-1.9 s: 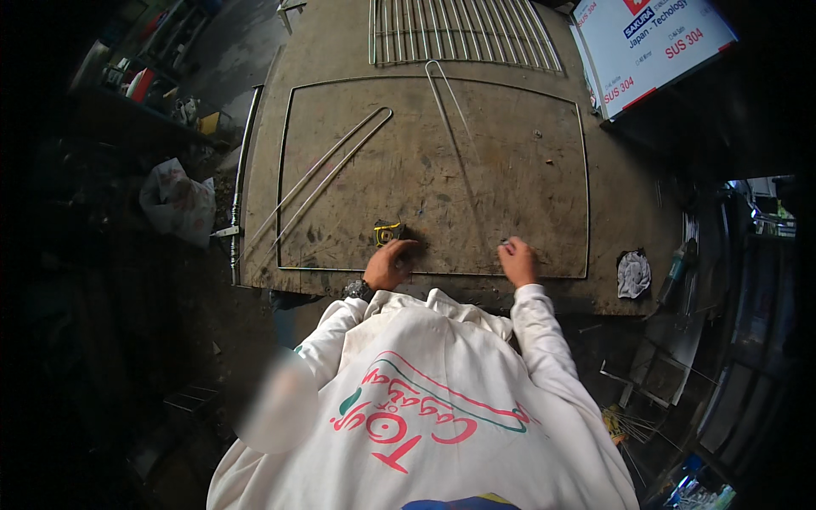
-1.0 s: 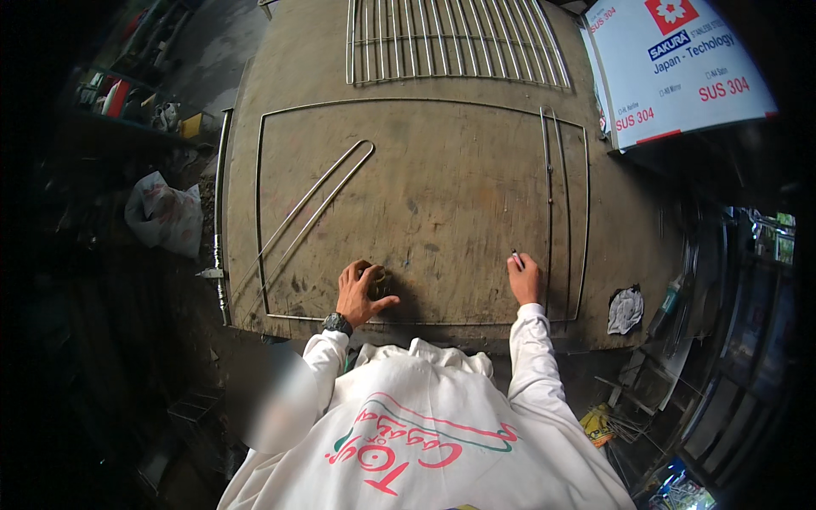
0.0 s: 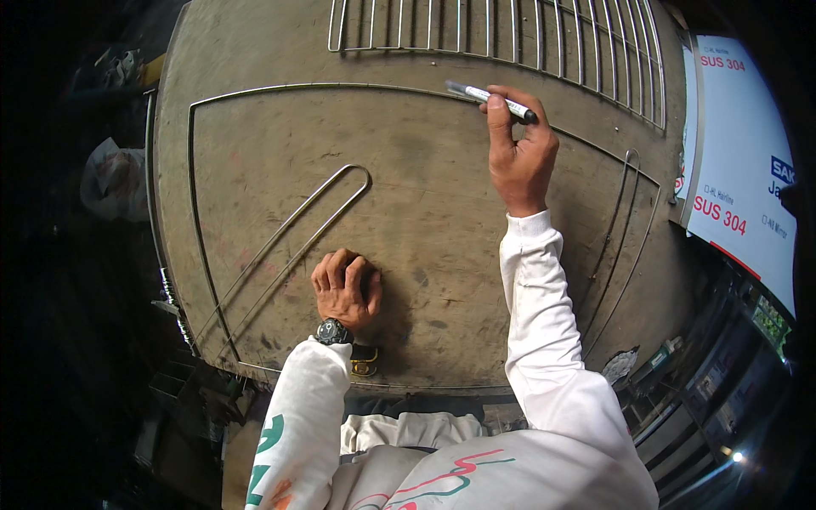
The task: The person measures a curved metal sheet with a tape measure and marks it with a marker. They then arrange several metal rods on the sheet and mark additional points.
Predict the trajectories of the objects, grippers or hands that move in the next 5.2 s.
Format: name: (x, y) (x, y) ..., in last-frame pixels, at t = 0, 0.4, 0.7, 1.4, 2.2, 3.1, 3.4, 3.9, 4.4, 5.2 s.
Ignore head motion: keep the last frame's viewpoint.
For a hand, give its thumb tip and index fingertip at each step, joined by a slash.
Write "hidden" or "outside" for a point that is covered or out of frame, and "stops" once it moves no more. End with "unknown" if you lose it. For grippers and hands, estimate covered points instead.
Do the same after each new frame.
white marker pen: (492, 101) (442, 90) (408, 81) (331, 79) (248, 87) (470, 285) (488, 379) (443, 412) (433, 409) (422, 408)
left hand: (371, 278)/(362, 256) (377, 279)/(366, 257) (380, 279)/(369, 258) (387, 281)/(375, 258) (392, 279)/(381, 258) (383, 267)/(368, 243) (350, 288)/(344, 261) (299, 385)/(298, 379) (293, 370)/(291, 366) (305, 379)/(301, 373)
right hand: (490, 101)/(494, 95) (440, 89)/(443, 80) (406, 81)/(409, 72) (326, 79)/(333, 72) (241, 90)/(250, 80) (471, 269)/(473, 265) (483, 386)/(487, 373) (443, 416)/(444, 410) (430, 414)/(430, 405) (423, 414)/(422, 405)

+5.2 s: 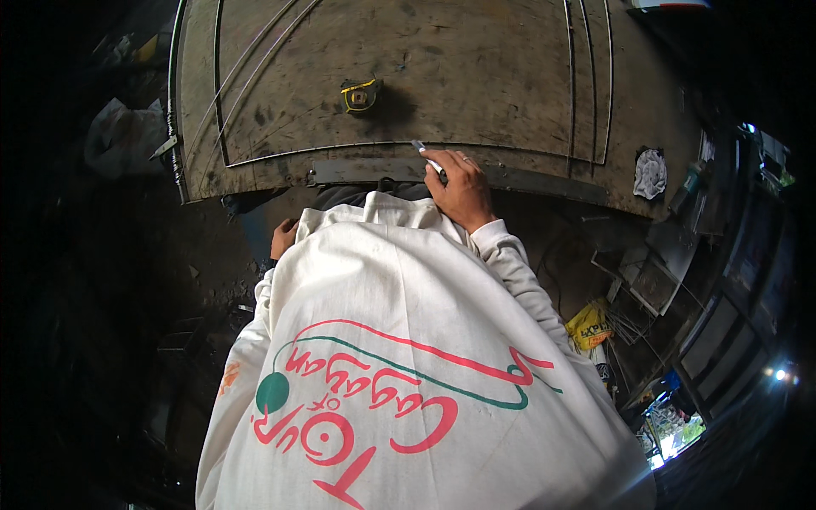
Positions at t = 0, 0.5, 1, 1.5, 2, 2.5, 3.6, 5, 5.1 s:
white marker pen: (430, 158) (405, 153) (366, 154) (327, 155) (290, 157) (261, 165) hidden hidden hidden
left hand: (300, 219)/(297, 221) (302, 221)/(297, 220) (295, 229)/(295, 233) (293, 235)/(297, 239) (291, 242)/(297, 246) (290, 245)/(296, 249) (302, 131)/(302, 106) (357, 236)/(354, 233) (359, 232)/(356, 231)
right hand: (432, 169)/(428, 154) (406, 164)/(402, 150) (370, 164)/(363, 150) (333, 165)/(326, 152) (299, 167)/(290, 156) (268, 171)/(260, 162) (527, 302)/(523, 302) (511, 234)/(513, 233) (519, 234)/(520, 234)

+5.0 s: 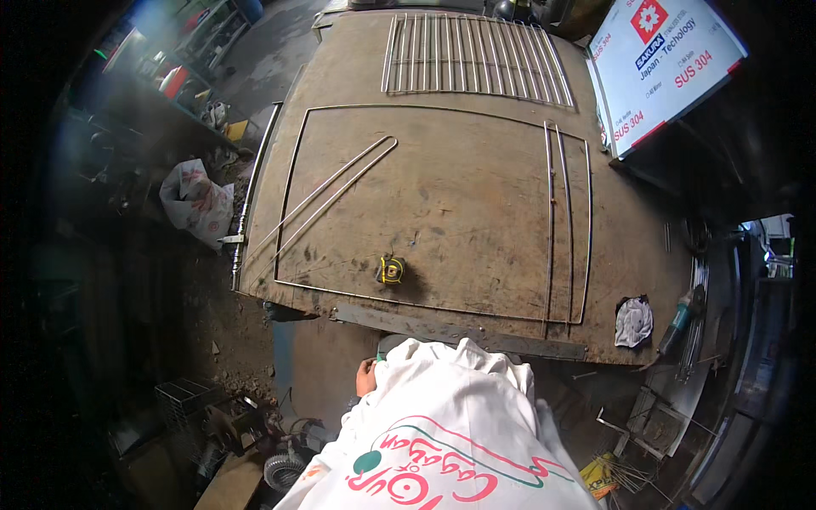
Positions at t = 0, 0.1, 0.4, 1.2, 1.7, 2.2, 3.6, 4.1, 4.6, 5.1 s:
white marker pen: hidden hidden (533, 375) (542, 379) (542, 367) hidden (567, 224) (575, 261) (594, 249) hidden
U-shaped metal rod: (560, 223) (560, 223) (560, 223) (560, 223) (560, 223) (560, 223) (560, 223) (560, 223) (584, 188) (564, 247)
U-shaped metal rod: (321, 199) (321, 199) (321, 199) (321, 199) (321, 199) (321, 199) (576, 150) (602, 201) (611, 175) (590, 242)
left hand: (376, 360)/(375, 359) (379, 359)/(377, 357) (364, 309)/(363, 310) (294, 261)/(287, 256) (333, 331)/(332, 333) (314, 305)/(303, 298) (531, 252)/(531, 260) (554, 286)/(541, 284) (568, 271)/(556, 277) (544, 164)/(545, 169)
right hand: (515, 389)/(518, 389) (521, 389)/(524, 390) (527, 382)/(531, 387) (522, 376)/(524, 385) (533, 370)/(532, 376) (519, 386)/(518, 384) (557, 220)/(548, 220) (571, 265)/(579, 263) (593, 250)/(593, 253) (584, 346)/(589, 336)

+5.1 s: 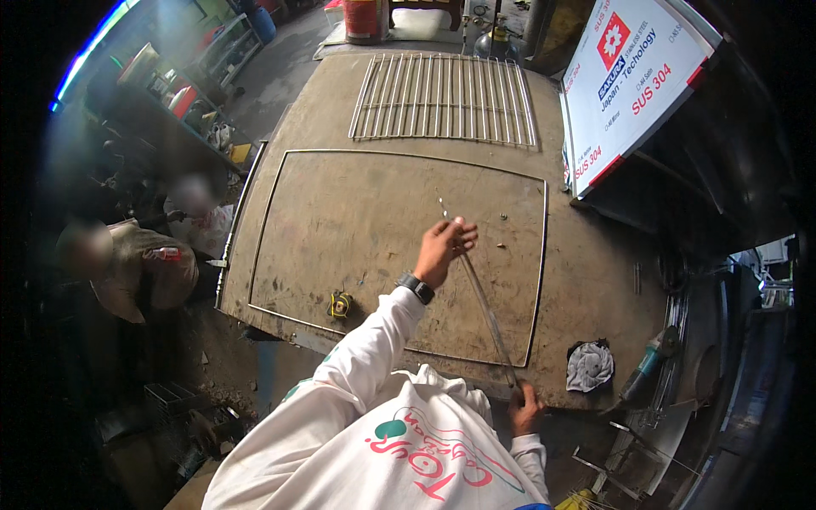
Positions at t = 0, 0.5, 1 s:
U-shaped metal rod: (482, 296) (454, 329) (444, 324)
U-shaped metal rod: (485, 296) (457, 325) (459, 310)
left hand: (458, 217)/(466, 221) (418, 262)/(429, 277) (401, 255)/(419, 265)
right hand: (515, 389)/(521, 380) (503, 410)/(513, 398) (471, 384)/(473, 358)

